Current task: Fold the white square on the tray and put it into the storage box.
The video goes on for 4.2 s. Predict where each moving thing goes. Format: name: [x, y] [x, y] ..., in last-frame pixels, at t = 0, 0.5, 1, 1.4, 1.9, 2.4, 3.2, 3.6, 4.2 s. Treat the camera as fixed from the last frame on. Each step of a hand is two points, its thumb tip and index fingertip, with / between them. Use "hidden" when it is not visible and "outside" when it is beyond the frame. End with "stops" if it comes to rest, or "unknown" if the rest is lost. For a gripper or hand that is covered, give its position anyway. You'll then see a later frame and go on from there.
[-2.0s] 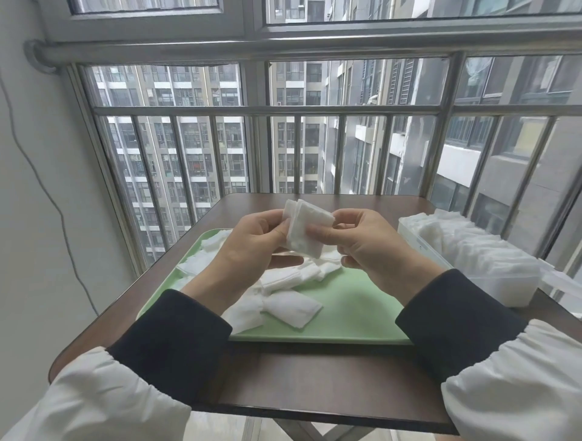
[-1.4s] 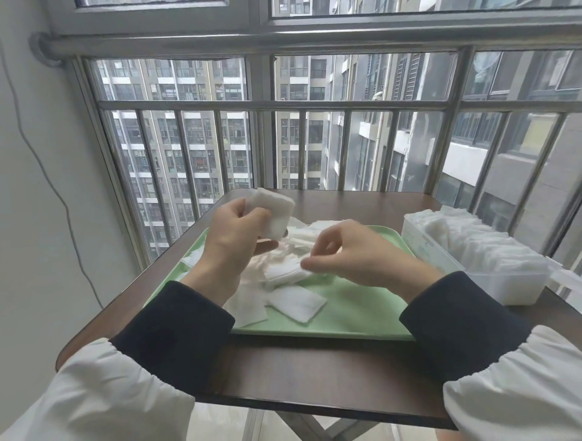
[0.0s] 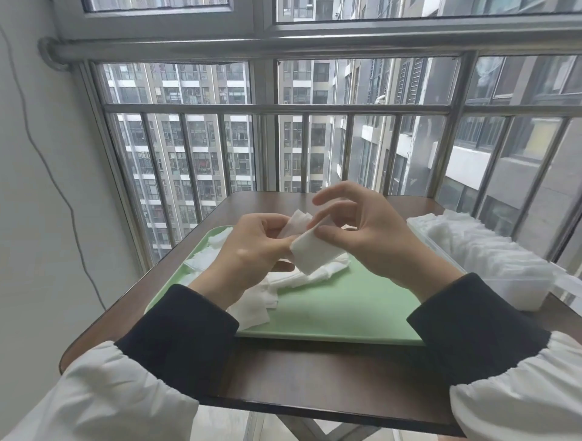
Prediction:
stack of white cotton pads: [295, 226] [310, 243] [304, 200] [326, 195] [327, 205] [314, 202] [315, 208] [337, 211] [326, 202]
white square cotton pad: hidden hidden hidden hidden [342, 234] [340, 218] [343, 215] [341, 213] hidden
left hand: [313, 235]/[312, 233] [312, 220]/[324, 234] [310, 202]/[305, 190] [324, 196]/[322, 188] [323, 207]/[326, 198] [312, 204]/[317, 196] [319, 211]/[320, 201] [336, 205]/[344, 206] [329, 202]/[324, 196]
right hand: [315, 230]/[315, 204] [309, 234]/[322, 205] [362, 224]/[348, 219] [352, 246]/[345, 233] [357, 228]/[353, 234] [356, 220]/[353, 219] [357, 213]/[339, 204] [356, 210]/[341, 208] [353, 207]/[350, 207]

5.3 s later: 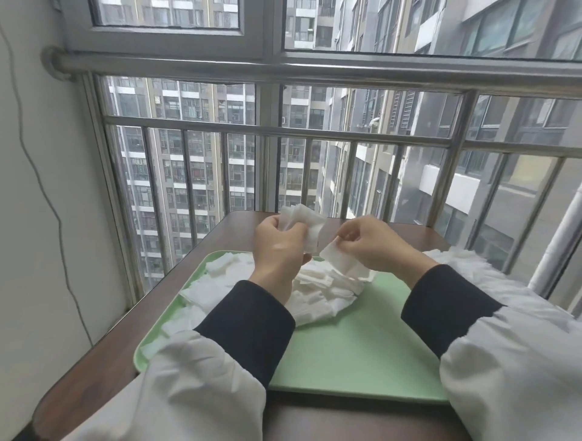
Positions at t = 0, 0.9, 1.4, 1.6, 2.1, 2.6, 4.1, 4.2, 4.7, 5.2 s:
stack of white cotton pads: [303, 225] [314, 234] [339, 234] [340, 238] [323, 231] [313, 234] [325, 232] [327, 231] [320, 233] [348, 243]
white square cotton pad: [344, 259] [354, 242] [342, 234] [340, 239] hidden hidden hidden hidden hidden hidden
white square cotton pad: hidden hidden hidden hidden [343, 283] [355, 240] hidden hidden hidden hidden
white square cotton pad: [365, 271] [365, 271] [365, 271] [365, 271] [365, 271] [365, 271] [351, 264] [352, 264] [367, 221] [354, 244]
left hand: [300, 226]/[300, 223] [309, 236]/[315, 234] [339, 223]/[350, 229] [338, 210]/[346, 231] [323, 232]/[327, 227] [315, 234]/[319, 231] [322, 235]/[324, 229] [322, 235]/[325, 229] [323, 234]/[318, 224] [343, 245]/[342, 230]
right hand: [336, 237]/[330, 242] [362, 234]/[362, 235] [352, 230]/[357, 231] [350, 232]/[356, 235] [340, 296]/[351, 278] [368, 233]/[371, 233] [355, 266]/[367, 263] [356, 269]/[366, 266] [362, 220]/[371, 203] [354, 249]/[366, 216]

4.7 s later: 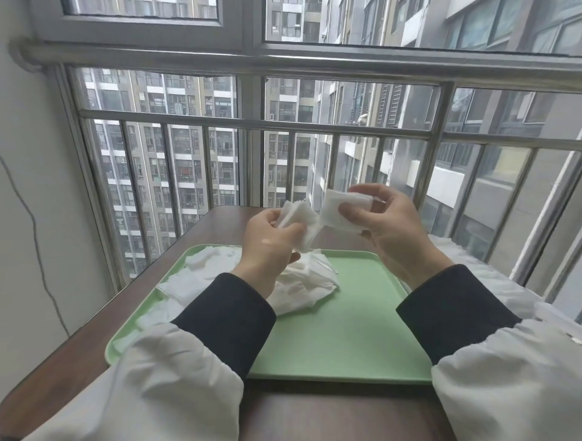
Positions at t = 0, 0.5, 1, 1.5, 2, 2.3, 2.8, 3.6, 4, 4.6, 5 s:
stack of white cotton pads: [299, 223] [326, 232] [334, 227] [402, 217] [431, 241] [429, 257] [420, 265] hidden hidden hidden hidden
white square cotton pad: [345, 210] [332, 233] hidden hidden hidden hidden hidden hidden hidden hidden hidden
stack of white cotton pads: hidden hidden hidden hidden hidden hidden hidden hidden [322, 281] [307, 230] [285, 220]
left hand: [302, 224]/[297, 214] [322, 234]/[320, 219] [322, 207]/[330, 218] [372, 220]/[368, 218] [439, 275]/[414, 279] [438, 280]/[411, 286] [444, 278]/[411, 279] [296, 242]/[307, 248] [286, 221]/[295, 225] [312, 228]/[307, 220] [286, 215]/[284, 214]
right hand: [339, 208]/[348, 192] [330, 237]/[343, 205] [329, 232]/[346, 202] [405, 221]/[400, 210] [442, 249]/[433, 233] [441, 267]/[431, 254] [428, 273]/[419, 260] [350, 262]/[341, 261] [313, 285]/[322, 270] [323, 219]/[318, 233] [331, 268]/[319, 253]

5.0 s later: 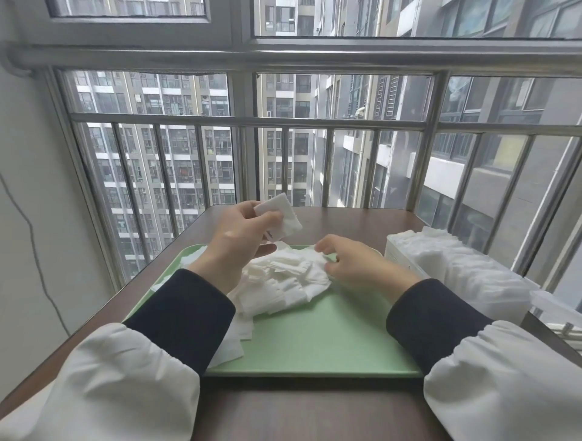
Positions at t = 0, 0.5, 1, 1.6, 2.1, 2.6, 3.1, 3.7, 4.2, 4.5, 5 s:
stack of white cotton pads: [278, 217] [270, 211] [271, 211] [269, 214] [283, 224] [306, 231] [302, 234] [301, 232] [303, 228] [220, 227] [183, 279]
white square cotton pad: hidden [316, 264] [316, 266] [318, 228] [319, 217] [310, 232] [303, 234] [301, 232] hidden hidden hidden
white square cotton pad: [228, 350] [228, 350] [228, 350] [228, 350] [228, 350] [228, 350] [228, 350] [228, 350] [228, 350] [228, 350] [211, 347]
left hand: [279, 212]/[277, 212] [269, 206]/[269, 206] [270, 208]/[269, 205] [268, 211]/[267, 208] [291, 224]/[289, 218] [296, 218]/[310, 219] [293, 210]/[300, 218] [284, 211]/[297, 217] [315, 223]/[310, 218] [218, 226]/[222, 214] [179, 278]/[185, 263]
right hand: [327, 263]/[315, 249] [331, 260]/[318, 257] [325, 263]/[311, 268] [321, 243]/[324, 213] [323, 221]/[316, 203] [309, 235]/[312, 225] [304, 236]/[319, 233] [305, 226]/[317, 228] [306, 220]/[327, 227] [259, 281]/[263, 286] [212, 344]/[211, 327]

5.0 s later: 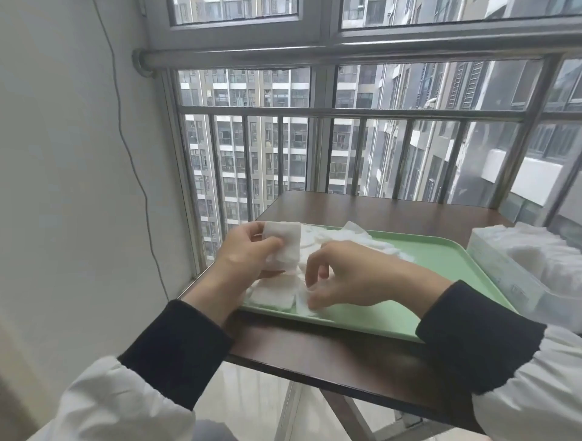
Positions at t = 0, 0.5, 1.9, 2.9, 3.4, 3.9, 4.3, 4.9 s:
stack of white cotton pads: [281, 245] [277, 244] [252, 234] [282, 232] [249, 227] [248, 233] [249, 229] [338, 245]
white square cotton pad: [307, 300] [301, 236] hidden hidden hidden hidden hidden hidden
white square cotton pad: hidden hidden [298, 270] [285, 228] hidden hidden hidden hidden
white square cotton pad: hidden hidden hidden hidden hidden [287, 262] [308, 223] [343, 241]
left hand: [278, 244]/[283, 232] [289, 239]/[291, 232] [246, 229]/[253, 223] [268, 215]/[280, 218] [248, 229]/[245, 217] [246, 232]/[243, 225] [249, 232]/[248, 220] [339, 231]/[344, 229]
right hand: [306, 299]/[304, 286] [304, 226]/[305, 225] [303, 264]/[305, 253] [289, 242]/[298, 222] [288, 234]/[286, 229] [286, 256]/[273, 254] [310, 222]/[312, 220] [349, 242]/[348, 223]

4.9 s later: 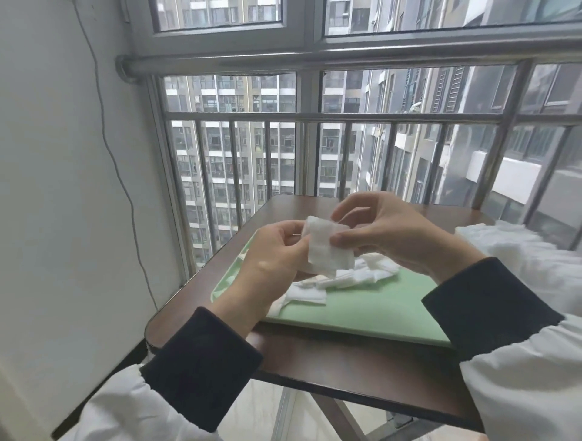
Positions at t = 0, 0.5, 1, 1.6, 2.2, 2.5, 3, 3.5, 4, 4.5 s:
stack of white cotton pads: [323, 247] [340, 241] [501, 197] [513, 241] [516, 259] [507, 258] [505, 261] hidden hidden hidden
white square cotton pad: [328, 244] [341, 241] hidden hidden hidden hidden hidden hidden hidden hidden
left hand: [324, 234]/[329, 231] [349, 236]/[346, 227] [466, 234]/[455, 221] [514, 264]/[475, 242] [531, 261]/[477, 242] [513, 261]/[474, 242] [517, 257]/[475, 241] [496, 250]/[472, 242] [353, 210]/[353, 217] [300, 221]/[303, 226]
right hand: [334, 244]/[332, 225] [339, 232]/[348, 198] [507, 193]/[495, 186] [522, 237]/[514, 234] [519, 261]/[507, 254] [494, 260]/[484, 244] [495, 271]/[493, 240] [504, 265]/[508, 256] [397, 217]/[381, 220] [348, 226]/[345, 231]

